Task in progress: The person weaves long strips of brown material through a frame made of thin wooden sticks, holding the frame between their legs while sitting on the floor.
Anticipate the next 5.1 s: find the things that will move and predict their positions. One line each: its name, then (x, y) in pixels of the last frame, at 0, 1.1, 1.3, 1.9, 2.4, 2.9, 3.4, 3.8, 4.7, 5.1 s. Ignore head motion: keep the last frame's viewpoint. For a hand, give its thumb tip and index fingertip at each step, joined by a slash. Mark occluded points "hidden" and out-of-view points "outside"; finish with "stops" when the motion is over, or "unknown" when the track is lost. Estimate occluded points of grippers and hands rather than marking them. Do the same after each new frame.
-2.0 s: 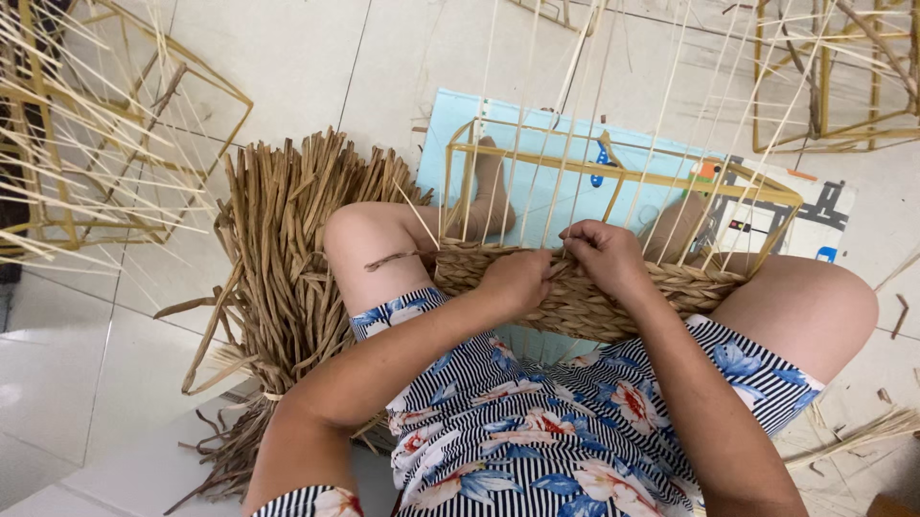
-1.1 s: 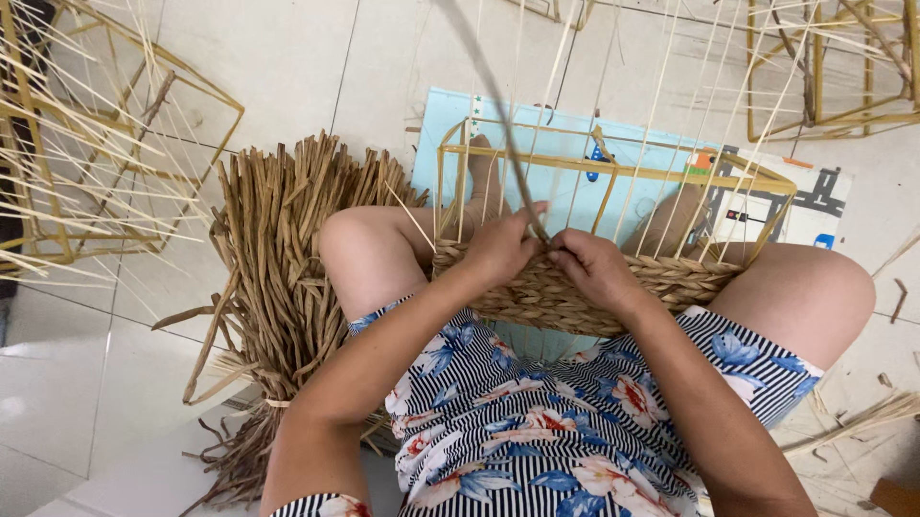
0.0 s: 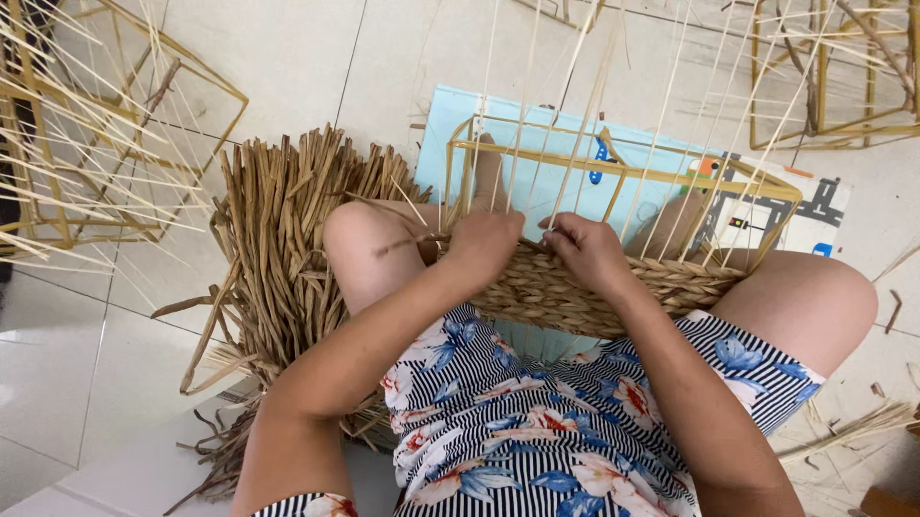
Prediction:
brown fiber strip: (424, 238) (519, 258) (525, 258) (514, 257) (448, 310) (416, 324) hidden hidden (376, 232) (487, 171)
long brown fiber strip: hidden hidden hidden hidden hidden (519, 240) (392, 263) (348, 269) (341, 263) (349, 272)
left hand: (506, 237)/(508, 232) (524, 240)/(528, 214) (533, 238)/(526, 231) (508, 254)/(509, 246) (277, 258)/(273, 256) (427, 251)/(442, 237) (533, 243)/(532, 233) (515, 246)/(513, 242) (493, 228)/(496, 221) (500, 232)/(501, 229)
right hand: (547, 236)/(545, 227) (539, 259)/(536, 247) (547, 256)/(540, 246) (533, 239)/(532, 236) (575, 245)/(573, 235) (696, 209)/(664, 189) (558, 236)/(556, 224) (536, 260)/(535, 253) (539, 225)/(549, 225) (523, 235)/(528, 232)

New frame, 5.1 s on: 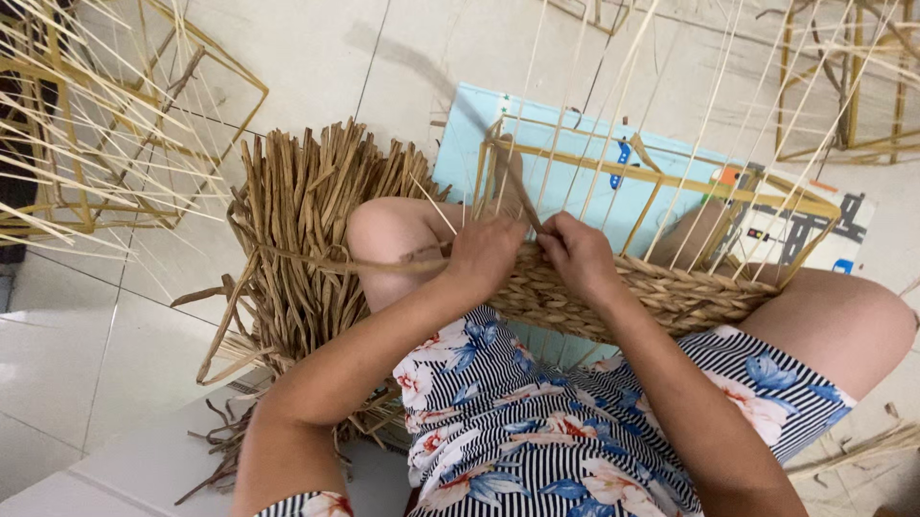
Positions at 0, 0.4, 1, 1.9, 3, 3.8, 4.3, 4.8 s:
brown fiber strip: (510, 172) (482, 194) hidden hidden hidden hidden (442, 137) (449, 163)
long brown fiber strip: (367, 267) (335, 315) (421, 205) (431, 112) (432, 215) (456, 209) (505, 264) (328, 310)
left hand: (520, 234)/(521, 232) (524, 249)/(527, 240) (506, 248)/(508, 236) (518, 226)/(518, 231) (499, 263)/(504, 252) (488, 245)/(495, 231) (487, 296)/(495, 277) (496, 237)/(492, 238)
right hand: (543, 239)/(548, 236) (540, 244)/(541, 236) (540, 232)/(547, 227) (531, 241)/(533, 233) (523, 225)/(521, 221) (504, 230)/(510, 224) (510, 232)/(521, 233) (514, 230)/(516, 228)

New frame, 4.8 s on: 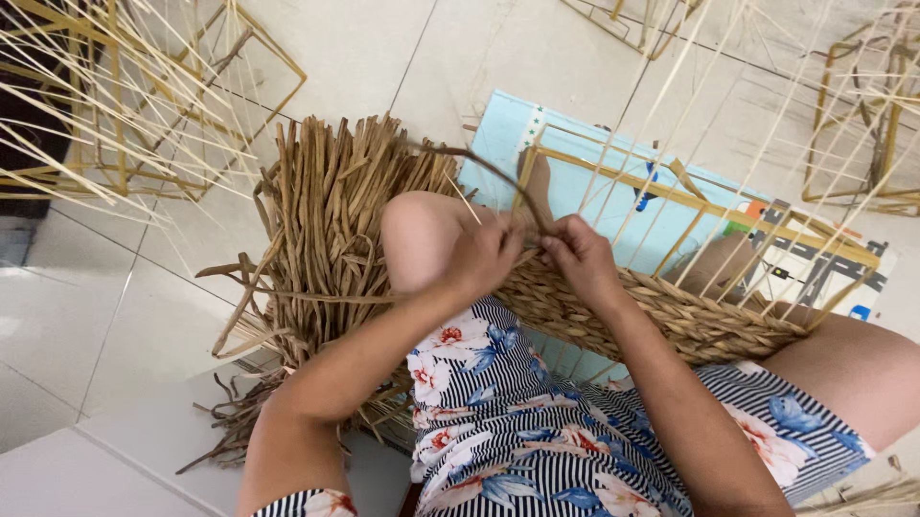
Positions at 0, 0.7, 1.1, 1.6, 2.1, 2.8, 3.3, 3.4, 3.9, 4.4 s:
brown fiber strip: (486, 165) (483, 233) (485, 230) (488, 233) hidden hidden hidden hidden hidden hidden
long brown fiber strip: (352, 299) (424, 300) (423, 298) (428, 298) (428, 298) (573, 316) (447, 207) (438, 206) (434, 204) (483, 120)
tan fiber strip: hidden hidden (329, 165) (542, 206) (409, 225) (381, 261) (376, 259) (370, 259) (357, 248) (379, 249)
left hand: (523, 244)/(519, 244) (372, 163)/(382, 170) (314, 226)/(312, 218) (408, 215)/(413, 205) (532, 232)/(545, 213) (528, 253)/(531, 245) (509, 264)/(513, 247) (510, 252)/(508, 245) (484, 224)/(488, 223) (511, 207)/(516, 191)
right hand: (543, 238)/(545, 236) (551, 238)/(551, 221) (565, 250)/(560, 243) (692, 190)/(684, 187) (564, 229)/(562, 228) (545, 266)/(543, 253) (543, 228)/(551, 234) (542, 232)/(550, 237) (516, 243)/(522, 232) (524, 240)/(531, 237)

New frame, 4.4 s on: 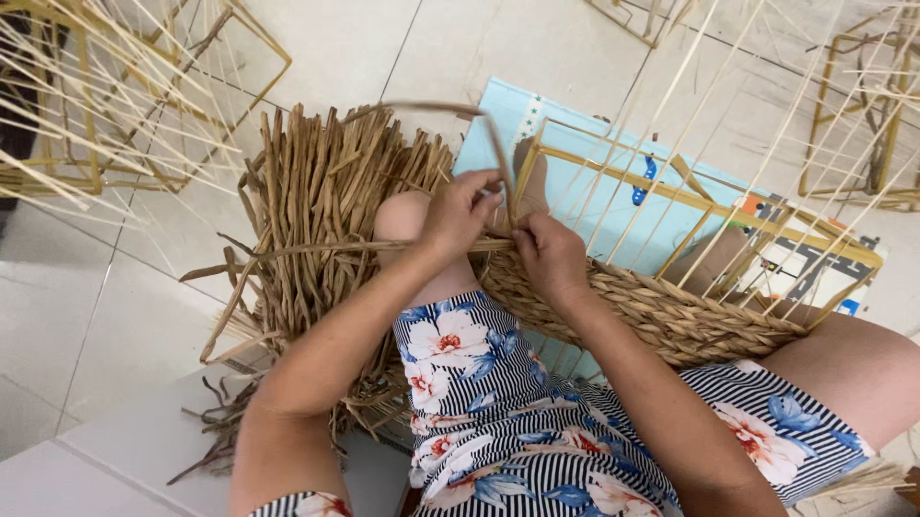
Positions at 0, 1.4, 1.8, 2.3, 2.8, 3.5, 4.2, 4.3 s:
long brown fiber strip: (474, 112) (588, 145) (581, 150) (382, 184) (715, 245) (565, 394) (583, 375) (588, 382)
tan fiber strip: (367, 246) (356, 235) (361, 234) (382, 243) (355, 237) (466, 152) (530, 149) (539, 141)
left hand: (501, 201)/(507, 184) (484, 183)/(484, 181) (476, 179)/(469, 186) (302, 138)/(312, 133) (495, 245)/(488, 216) (491, 210)/(488, 205) (506, 215)/(518, 214) (505, 214)/(515, 210)
right hand: (515, 235)/(522, 231) (512, 229)/(511, 221) (514, 227)/(512, 221) (515, 226)/(514, 203) (549, 241)/(544, 247) (528, 288)/(511, 269) (530, 217)/(528, 209) (519, 222)/(520, 211)

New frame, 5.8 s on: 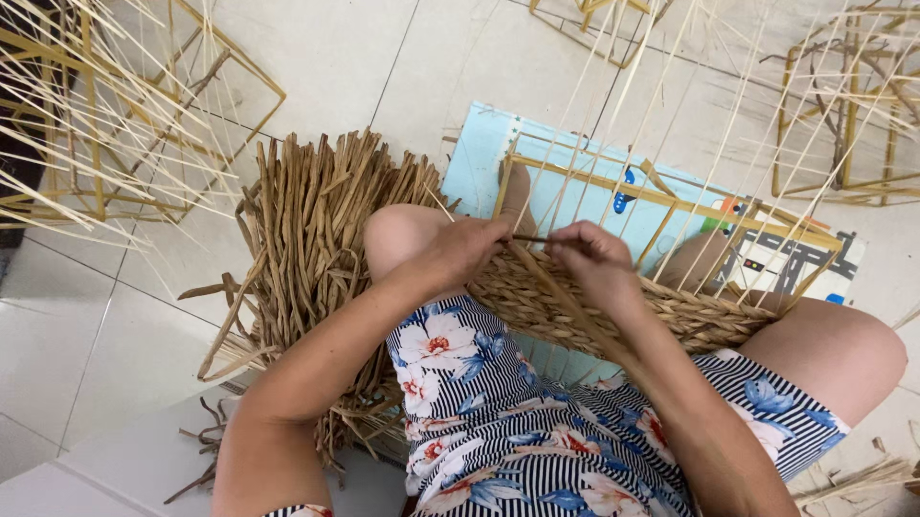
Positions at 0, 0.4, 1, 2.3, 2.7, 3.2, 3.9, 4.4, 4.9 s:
long brown fiber strip: (611, 345) (680, 317) (680, 282) (649, 298) (644, 219) (644, 249) (748, 335) (759, 341) (719, 358)
tan fiber strip: (532, 238) (536, 234) (564, 197) hidden hidden hidden hidden hidden hidden
left hand: (497, 246)/(506, 234) (510, 243)/(514, 231) (506, 237)/(508, 229) (530, 229)/(537, 220) (530, 235)/(529, 232) (529, 233)/(533, 229) (534, 243)/(538, 243) (528, 246)/(543, 242) (532, 248)/(535, 236)
right hand: (546, 253)/(546, 245) (551, 251)/(547, 241) (533, 241)/(523, 236) (547, 278)/(556, 262) (564, 248)/(566, 239) (567, 260)/(548, 264) (565, 295)/(579, 280) (571, 337)/(577, 353) (620, 235)/(626, 231)

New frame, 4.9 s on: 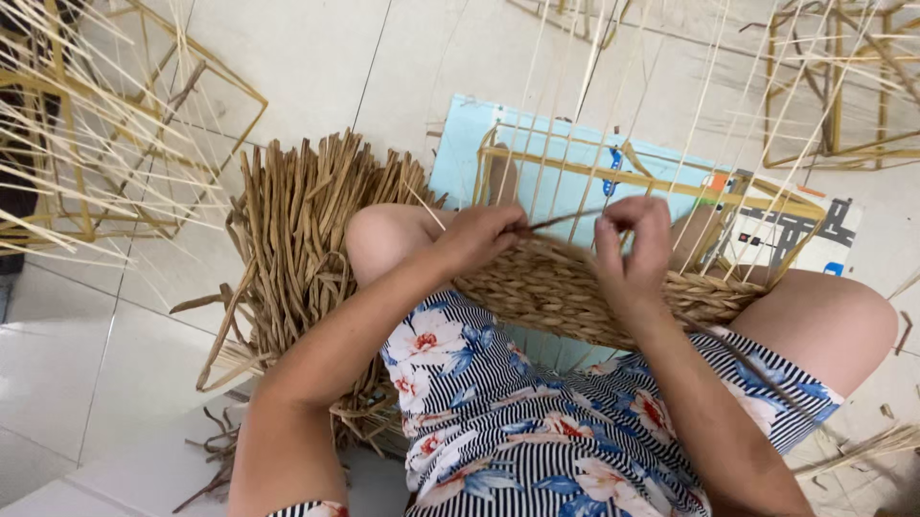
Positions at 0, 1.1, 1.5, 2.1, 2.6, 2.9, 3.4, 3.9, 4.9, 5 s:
long brown fiber strip: (712, 337) (680, 278) (712, 281) (688, 358) (765, 274) (733, 350) (729, 271) (670, 164) (738, 289) (748, 271)
left hand: (520, 238)/(522, 226) (527, 230)/(528, 228) (537, 236)/(547, 233) (536, 239)/(535, 232) (544, 235)/(541, 233) (550, 243)/(555, 237) (558, 243)/(556, 240) (561, 244)/(558, 236) (567, 238)/(563, 225) (574, 248)/(580, 240)
right hand: (605, 220)/(610, 216) (564, 253)/(567, 236) (574, 280)/(589, 275) (572, 228)/(564, 244) (603, 261)/(608, 248) (577, 298)/(590, 283) (589, 265)/(588, 252) (667, 234)/(670, 225) (589, 271)/(599, 266) (606, 270)/(612, 262)

